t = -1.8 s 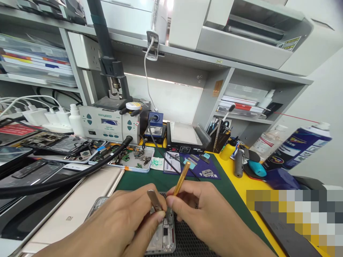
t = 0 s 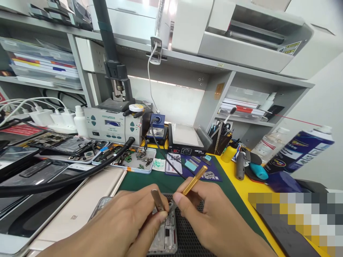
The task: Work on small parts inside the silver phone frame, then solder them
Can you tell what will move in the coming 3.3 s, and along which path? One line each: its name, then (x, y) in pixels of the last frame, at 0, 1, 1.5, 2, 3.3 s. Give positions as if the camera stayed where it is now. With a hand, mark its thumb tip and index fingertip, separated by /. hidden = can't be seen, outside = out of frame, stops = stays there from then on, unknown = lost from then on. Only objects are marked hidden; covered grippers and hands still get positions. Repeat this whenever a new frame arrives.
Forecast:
metal tweezers: (160, 206) hidden hidden (168, 208) (168, 204)
gold-handled precision knife: (189, 187) (184, 190) (183, 190) (182, 189) (185, 191)
right hand: (170, 196)/(179, 212) (167, 200)/(173, 216) (167, 198)/(173, 215) (160, 198)/(175, 215) (174, 184)/(184, 217)

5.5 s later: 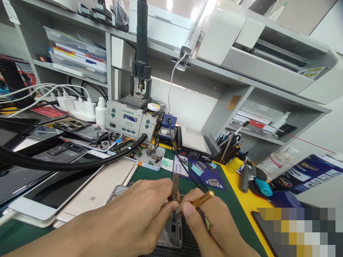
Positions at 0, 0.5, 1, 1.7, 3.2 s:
gold-handled precision knife: (195, 204) (194, 203) (196, 207) (195, 207) (204, 198)
right hand: (181, 207)/(173, 219) (181, 202)/(180, 221) (183, 204)/(178, 217) (184, 203)/(181, 220) (186, 197)/(186, 205)

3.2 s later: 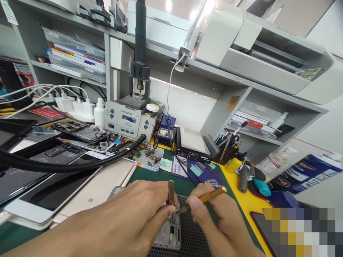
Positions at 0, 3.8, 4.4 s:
metal tweezers: (171, 201) (160, 209) (173, 203)
gold-handled precision knife: (202, 199) (187, 191) (190, 191)
right hand: (184, 198)/(185, 206) (176, 195)/(187, 213) (177, 190)/(187, 217)

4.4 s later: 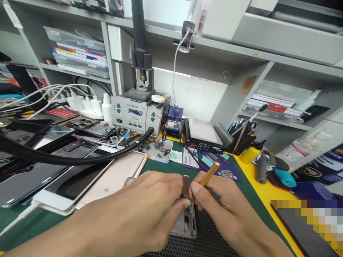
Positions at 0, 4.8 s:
metal tweezers: (186, 194) (186, 187)

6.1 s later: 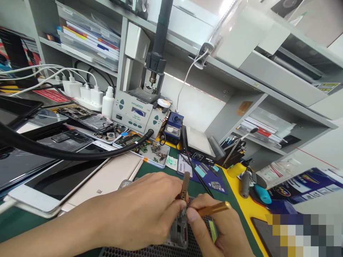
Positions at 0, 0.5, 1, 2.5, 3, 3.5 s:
gold-handled precision knife: (206, 211) hidden hidden hidden (208, 200) (208, 201)

